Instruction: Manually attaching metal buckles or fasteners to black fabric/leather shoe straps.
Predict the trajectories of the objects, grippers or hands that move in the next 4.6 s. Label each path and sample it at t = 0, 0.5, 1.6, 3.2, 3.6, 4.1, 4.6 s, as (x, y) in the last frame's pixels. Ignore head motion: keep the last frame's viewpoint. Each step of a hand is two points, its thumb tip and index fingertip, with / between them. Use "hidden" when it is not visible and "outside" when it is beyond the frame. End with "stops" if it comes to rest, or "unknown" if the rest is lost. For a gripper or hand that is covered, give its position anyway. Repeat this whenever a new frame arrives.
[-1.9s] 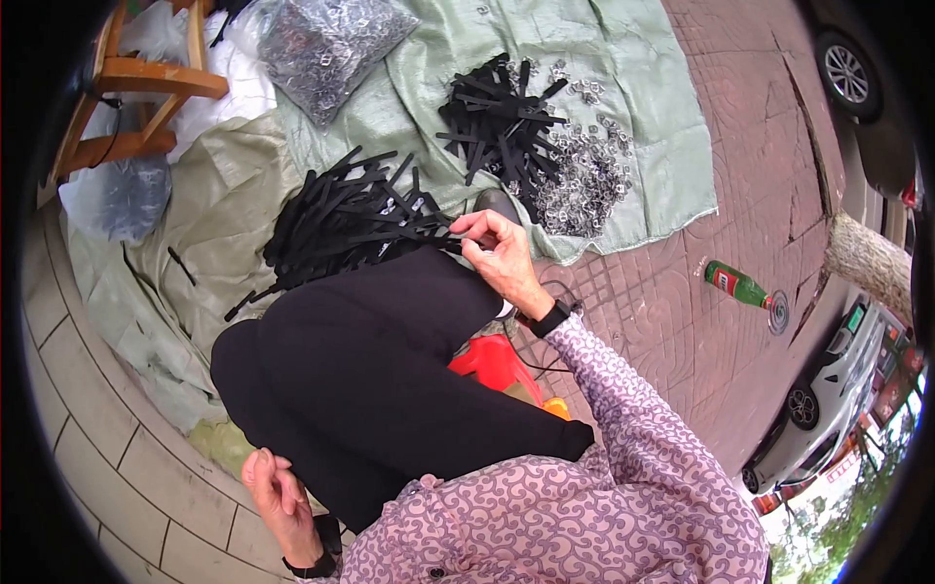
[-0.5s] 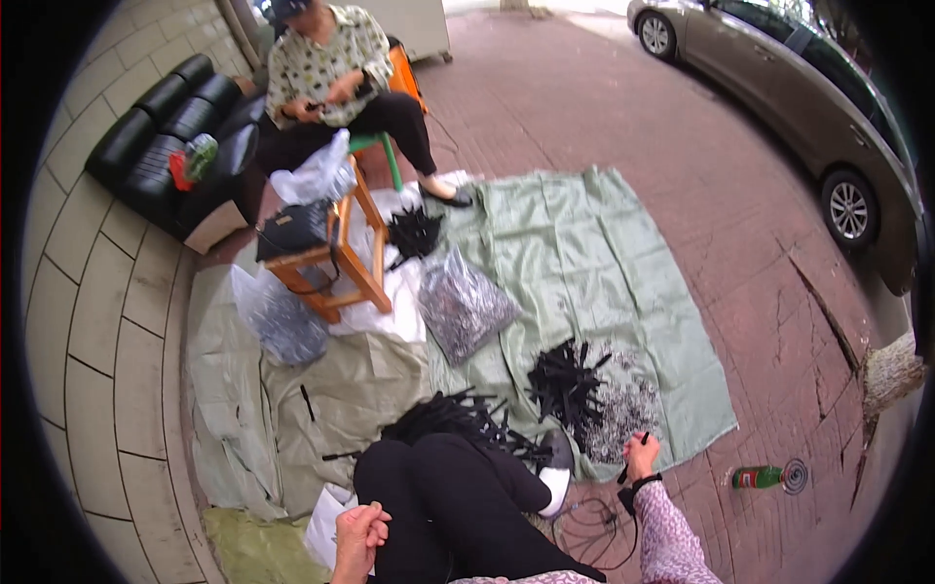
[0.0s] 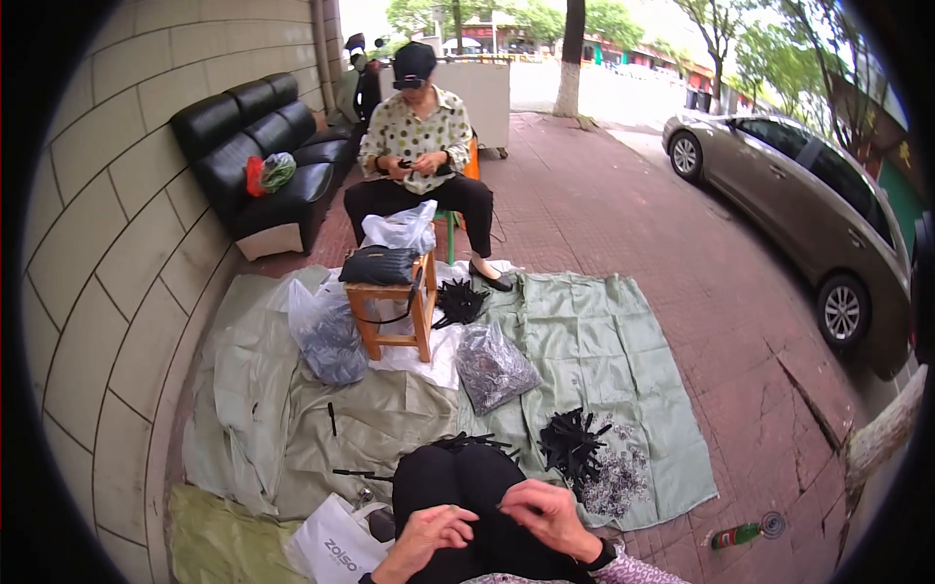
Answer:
black shoe strap: (523, 510) (486, 537) (504, 549) (492, 538) (492, 530) (501, 521) (517, 511)
small metal buckle: hidden (469, 534) (487, 553) (476, 536) (462, 512) (475, 497) (492, 511)
left hand: (453, 511)/(469, 519) (458, 533)/(469, 535) (481, 551)/(490, 555) (469, 535)/(481, 535) (453, 518)/(464, 515) (457, 496)/(475, 496) (482, 502)/(487, 514)
right hand: (510, 507)/(509, 503) (480, 538)/(470, 530) (498, 555)/(489, 540) (497, 538)/(486, 536) (499, 528)/(491, 531) (506, 523)/(490, 522) (511, 510)/(505, 508)

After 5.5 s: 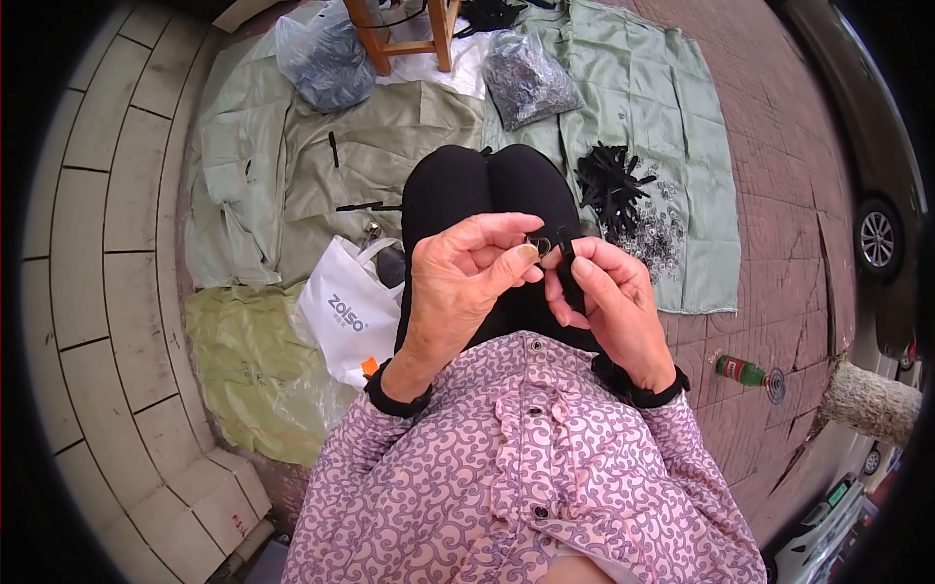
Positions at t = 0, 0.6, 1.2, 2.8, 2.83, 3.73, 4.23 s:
black shoe strap: (570, 269) (568, 273) (643, 258) (649, 293) (648, 292) (662, 258) (633, 290)
small metal buckle: hidden hidden hidden hidden hidden (647, 240) (590, 294)
left hand: (529, 248)/(530, 222) (533, 264)/(534, 231) (519, 257)/(529, 234) (421, 229)/(426, 233) (420, 229)/(425, 233) (484, 217)/(489, 220) (576, 278)/(585, 271)
right hand: (576, 258)/(553, 259) (580, 268)/(557, 263) (636, 251)/(639, 256) (641, 291)/(649, 291) (640, 290)/(649, 290) (652, 247)/(653, 243) (591, 301)/(592, 286)

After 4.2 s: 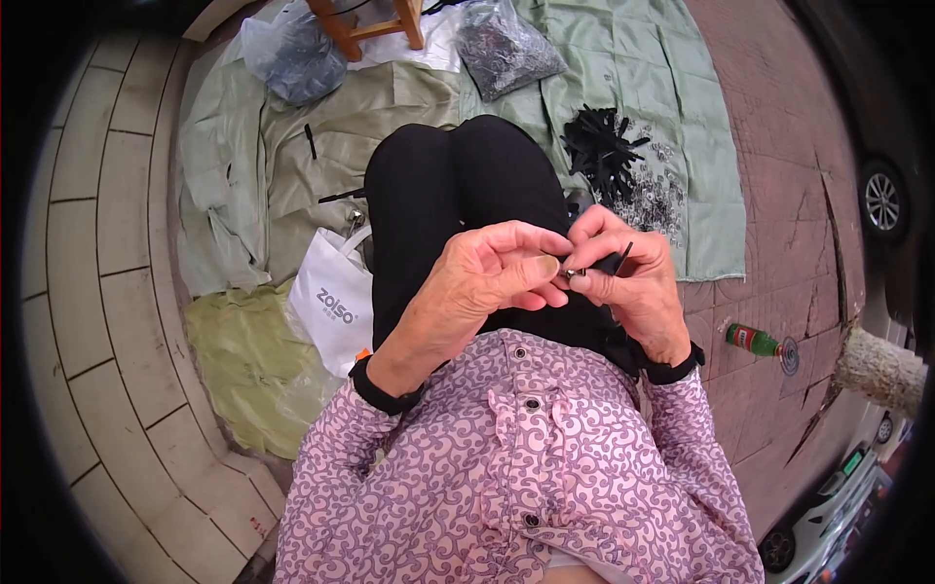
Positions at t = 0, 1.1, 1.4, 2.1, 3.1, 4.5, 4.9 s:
black shoe strap: (618, 266) (579, 254) (560, 253) (553, 278) (535, 311) (531, 391) (523, 362)
small metal buckle: (568, 273) (514, 237) (514, 230) (535, 256) hidden (533, 391) (524, 363)
left hand: (548, 256)/(562, 247) (500, 237)/(519, 214) (499, 229)/(518, 204) (510, 264)/(525, 234) (507, 314)/(501, 312) (505, 385)/(493, 403) (503, 377)/(501, 381)
right hand: (570, 281)/(569, 264) (573, 239)/(547, 229) (563, 249)/(540, 247) (552, 275)/(535, 270) (517, 322)/(519, 295) (528, 405)/(524, 386) (525, 383)/(524, 359)

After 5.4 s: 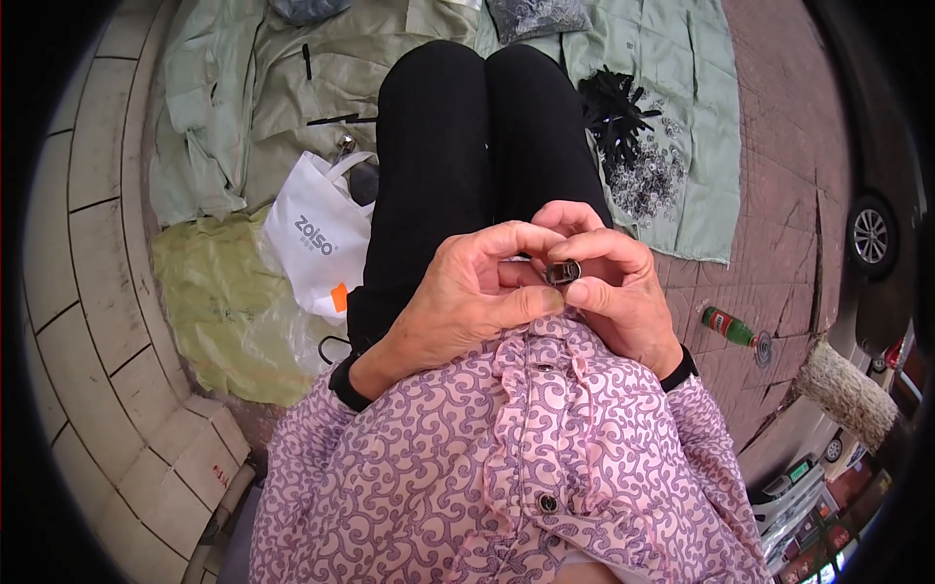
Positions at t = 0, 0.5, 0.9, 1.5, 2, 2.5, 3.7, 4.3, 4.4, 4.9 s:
black shoe strap: (564, 272) (575, 274) (590, 267) (591, 242) (580, 239) (585, 265) (598, 264) stops
small metal buckle: (564, 272) (572, 282) (578, 278) (575, 246) (568, 240) (590, 259) (603, 236) stops
left hand: (559, 298)/(567, 254) (559, 288)/(562, 270) (562, 282)/(570, 254) (570, 266)/(580, 228) (557, 254)/(569, 212) (582, 235)/(573, 237) (591, 187)/(582, 218) (599, 191)/(580, 219) (595, 189)/(585, 217) (601, 190)/(577, 216)
right hand: (571, 300)/(560, 259) (607, 277)/(578, 234) (605, 268)/(592, 246) (615, 236)/(600, 230) (606, 242)/(596, 224) (601, 220)/(599, 196) (596, 249)/(607, 225) (593, 254)/(608, 227) (594, 253)/(607, 229) (597, 247)/(612, 234)

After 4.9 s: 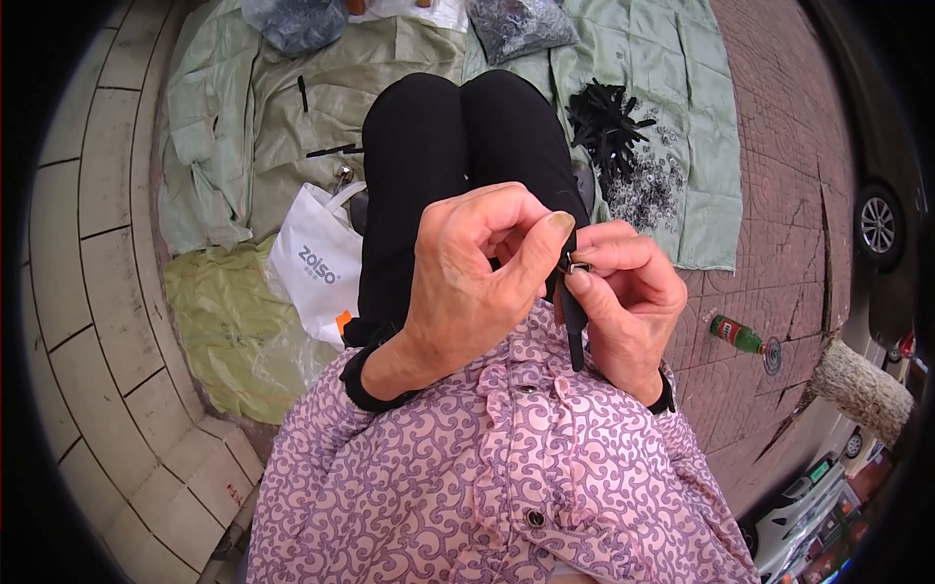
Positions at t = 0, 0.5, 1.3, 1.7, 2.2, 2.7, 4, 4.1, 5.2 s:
black shoe strap: (571, 295) (572, 297) (571, 302) (571, 311) (571, 326) (558, 327) (528, 299) (526, 299) (515, 285)
small metal buckle: (576, 267) (575, 268) (580, 273) (575, 274) (571, 277) (552, 281) (507, 271) (504, 271) (503, 247)
left hand: (565, 220)/(541, 248) (560, 226)/(537, 246) (565, 218)/(539, 245) (550, 232)/(534, 249) (548, 257)/(532, 262) (546, 297)/(530, 280) (519, 288)/(493, 287) (519, 287)/(493, 287) (498, 254)/(489, 241)
right hand: (568, 277)/(582, 263) (567, 278)/(580, 261) (570, 279)/(588, 271) (568, 286)/(586, 273) (562, 289)/(575, 275) (556, 294)/(568, 278) (522, 273)/(516, 261) (521, 272)/(516, 260) (515, 249)/(512, 242)

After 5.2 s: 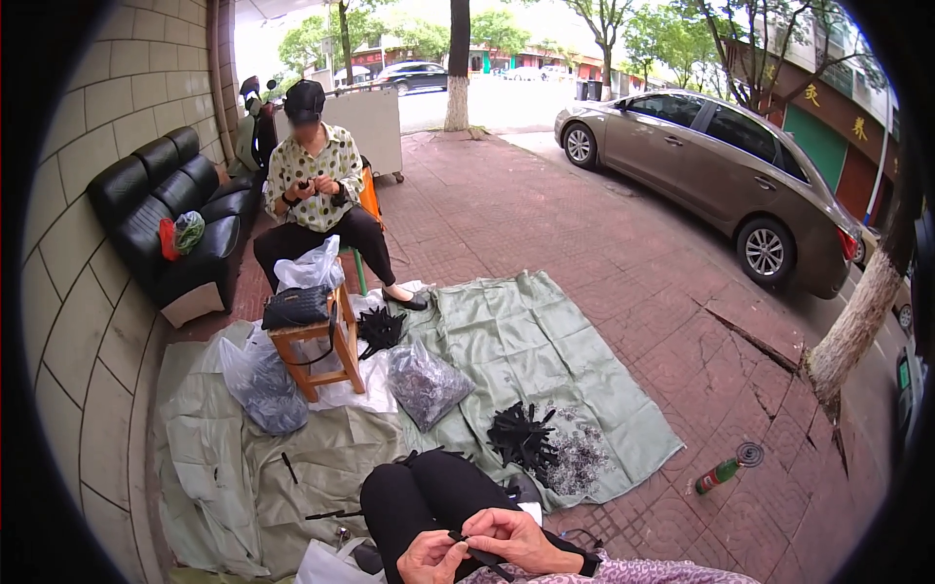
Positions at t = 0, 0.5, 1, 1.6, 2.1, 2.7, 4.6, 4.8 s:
black shoe strap: (481, 555) (481, 549) (479, 546) (478, 544) (464, 545) (455, 536) (475, 567) (482, 580)
small metal buckle: (465, 540) (463, 537) (466, 536) (466, 528) (461, 531) (459, 535) (489, 564) (494, 575)
left hand: (462, 543)/(455, 539) (459, 538)/(455, 533) (467, 537)/(464, 532) (468, 532)/(463, 528) (454, 533)/(452, 525) (461, 542)/(467, 529) (473, 574)/(479, 558) outside/(489, 581)
right hand: (473, 539)/(469, 537) (473, 535)/(470, 527) (473, 536)/(470, 526) (476, 527)/(470, 525) (476, 536)/(462, 534) (474, 539)/(467, 539) (500, 564)/(498, 569) (504, 571)/(502, 578)

